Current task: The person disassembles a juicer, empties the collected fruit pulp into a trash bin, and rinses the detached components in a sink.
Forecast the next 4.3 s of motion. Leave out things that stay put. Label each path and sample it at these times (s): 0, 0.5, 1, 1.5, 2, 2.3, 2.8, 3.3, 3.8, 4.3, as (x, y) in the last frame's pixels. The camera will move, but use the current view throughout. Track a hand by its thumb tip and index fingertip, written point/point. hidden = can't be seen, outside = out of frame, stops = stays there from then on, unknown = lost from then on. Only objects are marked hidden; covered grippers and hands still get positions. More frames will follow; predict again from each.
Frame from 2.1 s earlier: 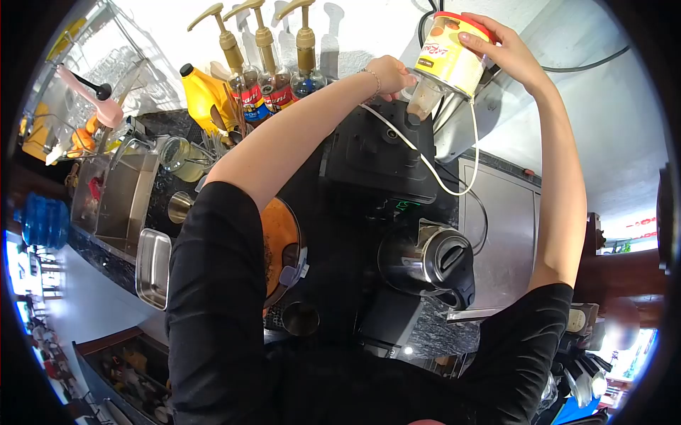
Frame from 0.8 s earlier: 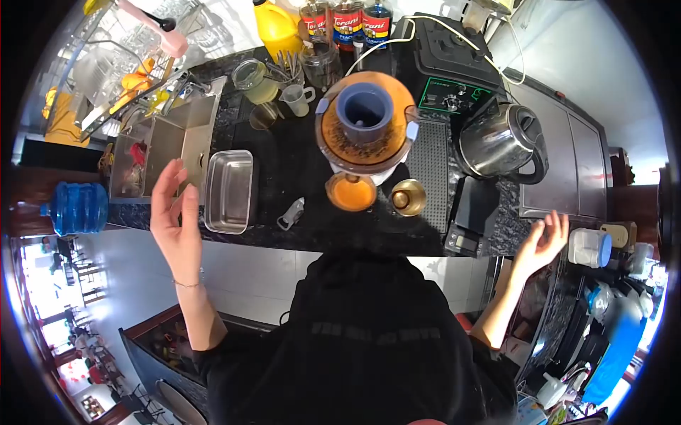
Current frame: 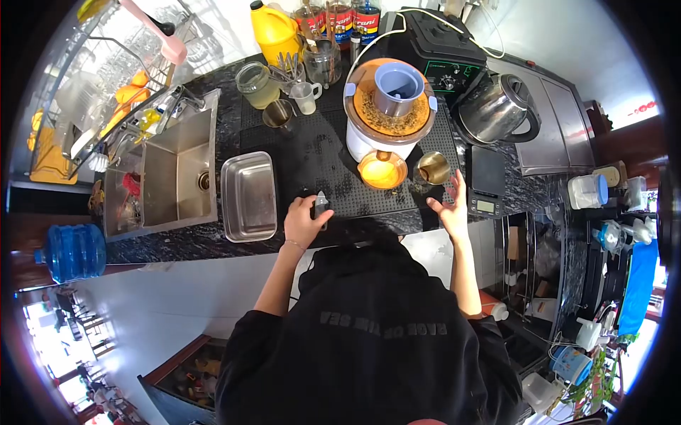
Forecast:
metal bottle opener: (320, 206) (320, 206) (320, 200) (295, 178) stops
left hand: (324, 216)/(313, 197) (323, 216)/(310, 200) (322, 205)/(314, 196) (280, 190)/(274, 178) (161, 231)/(159, 229) (150, 234)/(148, 233) (151, 231)/(143, 226) (146, 242)/(137, 237) (111, 240)/(107, 235) (108, 223)/(105, 218)
right hand: (431, 202)/(457, 172) (440, 201)/(470, 170) (434, 207)/(436, 189) (389, 202)/(382, 190) (210, 196)/(199, 188) (192, 159)/(182, 149) (226, 154)/(222, 148) (201, 152)/(201, 149) (119, 198)/(118, 195) (115, 194)/(112, 188)

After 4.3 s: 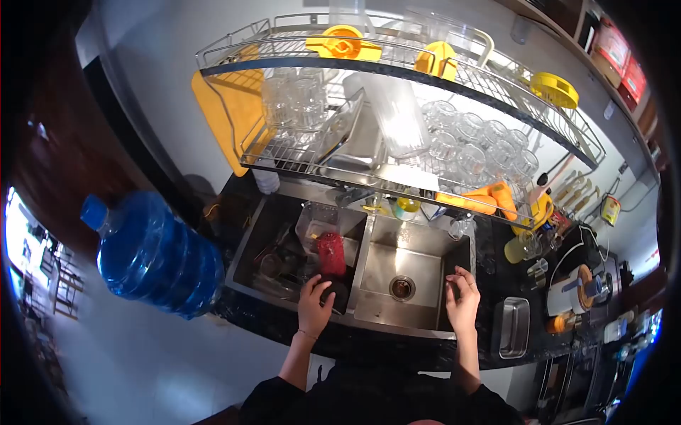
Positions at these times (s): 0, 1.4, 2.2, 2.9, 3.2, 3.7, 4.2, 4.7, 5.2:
clear juicer lid with blue feed chute: (588, 287) (588, 287) (588, 287) (588, 287) (588, 287) (588, 287) (588, 287) (588, 301) (586, 308)
left hand: (331, 295)/(328, 283) (314, 311)/(303, 289) (499, 356)/(509, 333) (552, 338)/(551, 317) (565, 339)/(566, 311) (568, 330)/(565, 310) (564, 333)/(562, 311) (566, 338)/(561, 315) (563, 341)/(560, 318)
right hand: (452, 287)/(452, 279) (420, 322)/(418, 303) (515, 394)/(524, 381) (569, 368)/(577, 359) (574, 335)/(588, 324) (575, 322)/(588, 308) (593, 297)/(606, 272) (585, 314)/(597, 294) (581, 321)/(596, 302)

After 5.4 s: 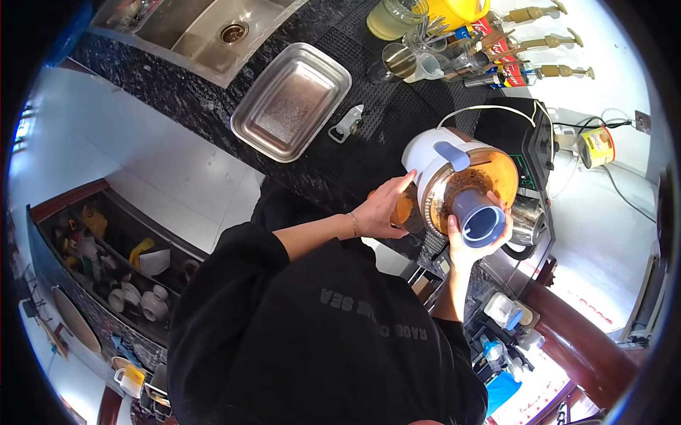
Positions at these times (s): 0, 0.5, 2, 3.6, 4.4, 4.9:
clear juicer lid with blue feed chute: (473, 197) (472, 196) (484, 204) (484, 205) (485, 194) (499, 168)
white juicer body: (436, 168) (436, 168) (452, 171) (462, 175) (455, 173) (466, 168)
clear cup of orange juice: (402, 209) (401, 210) (404, 207) (401, 208) (409, 208) (415, 196)
right hand: (451, 215)/(505, 207) (452, 215)/(505, 207) (463, 223)/(508, 217) (464, 226)/(509, 220) (467, 211)/(515, 204) (496, 178)/(532, 170)

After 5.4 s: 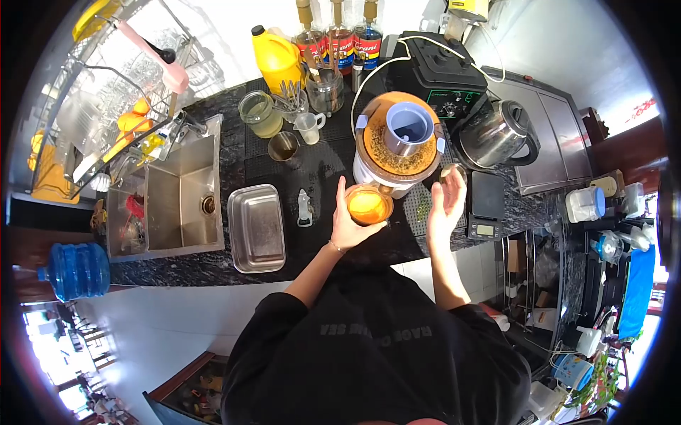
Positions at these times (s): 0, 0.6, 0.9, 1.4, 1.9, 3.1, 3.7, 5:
clear juicer lid with blue feed chute: (402, 134) (402, 134) (402, 134) (402, 134) (402, 134) (409, 133) (414, 133) (416, 116)
small steel cup: (453, 174) (463, 171) (467, 148) stops
left hand: (381, 222)/(342, 178) (386, 223)/(350, 178) (373, 235)/(346, 183) (343, 156)/(341, 152) (353, 118)/(368, 129) (407, 151)/(405, 96) (412, 151)/(415, 103) (408, 113)/(407, 76)
right hand: (435, 186)/(461, 167) (445, 179)/(475, 159) (452, 167)/(477, 151) (429, 172)/(424, 167) (431, 163)/(424, 159) (446, 184)/(458, 172) (451, 193)/(461, 183) (457, 169)/(465, 154)

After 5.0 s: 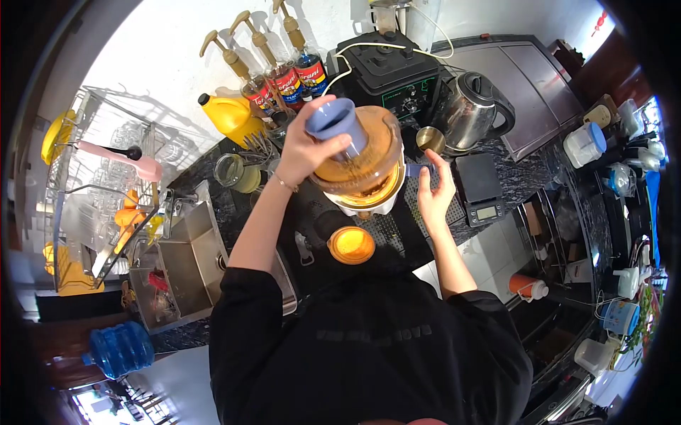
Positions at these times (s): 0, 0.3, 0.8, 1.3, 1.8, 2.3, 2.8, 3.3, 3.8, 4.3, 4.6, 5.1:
clear juicer lid with blue feed chute: (352, 146) (333, 119) (311, 107) (304, 107) (289, 104) (278, 107) (281, 109) (297, 109) (298, 121) (195, 233) (178, 280) (199, 270)
left hand: (348, 141)/(335, 103) (314, 97)/(314, 89) (274, 87)/(298, 89) (265, 92)/(289, 84) (248, 104)/(264, 92) (237, 114)/(251, 100) (239, 119)/(257, 105) (257, 111)/(278, 97) (263, 126)/(281, 102) (176, 245)/(182, 223) (168, 289)/(175, 273) (180, 274)/(191, 268)
right hand: (426, 171)/(429, 153) (418, 154)/(414, 137) (364, 143)/(359, 125) (354, 150)/(367, 139) (336, 139)/(341, 125) (348, 128)/(350, 125) (354, 120)/(357, 119) (367, 136)/(375, 137) (370, 99)/(357, 89) (206, 197)/(204, 181) (172, 248)/(178, 258) (204, 253)/(207, 259)

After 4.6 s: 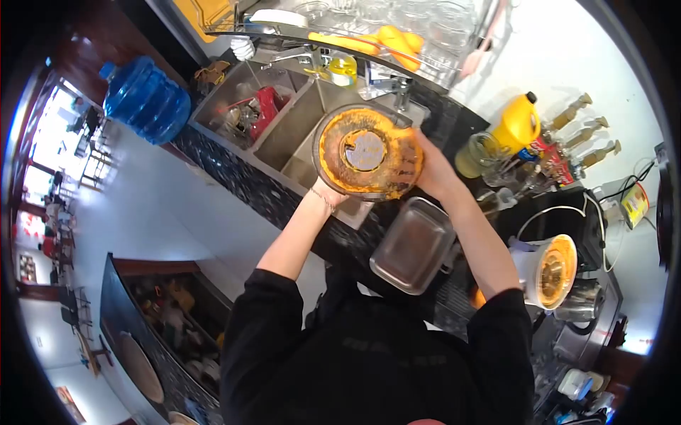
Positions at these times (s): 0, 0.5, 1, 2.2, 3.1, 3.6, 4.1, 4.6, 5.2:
clear juicer lid with blue feed chute: (367, 152) (335, 149) (342, 180) (344, 182) (344, 182) hidden hidden hidden hidden
left hand: (344, 141)/(367, 142) (315, 129)/(329, 138) (333, 163)/(337, 172) (341, 146)/(335, 144) (543, 292)/(545, 285) (542, 289)/(542, 284) (543, 289)/(543, 282) (542, 297)/(542, 287) (542, 293)/(545, 287)
right hand: (416, 132)/(395, 140) (364, 148)/(354, 153) (362, 186)/(364, 188) (526, 244)/(530, 235) (564, 263)/(567, 261) (559, 261)/(563, 263) stops

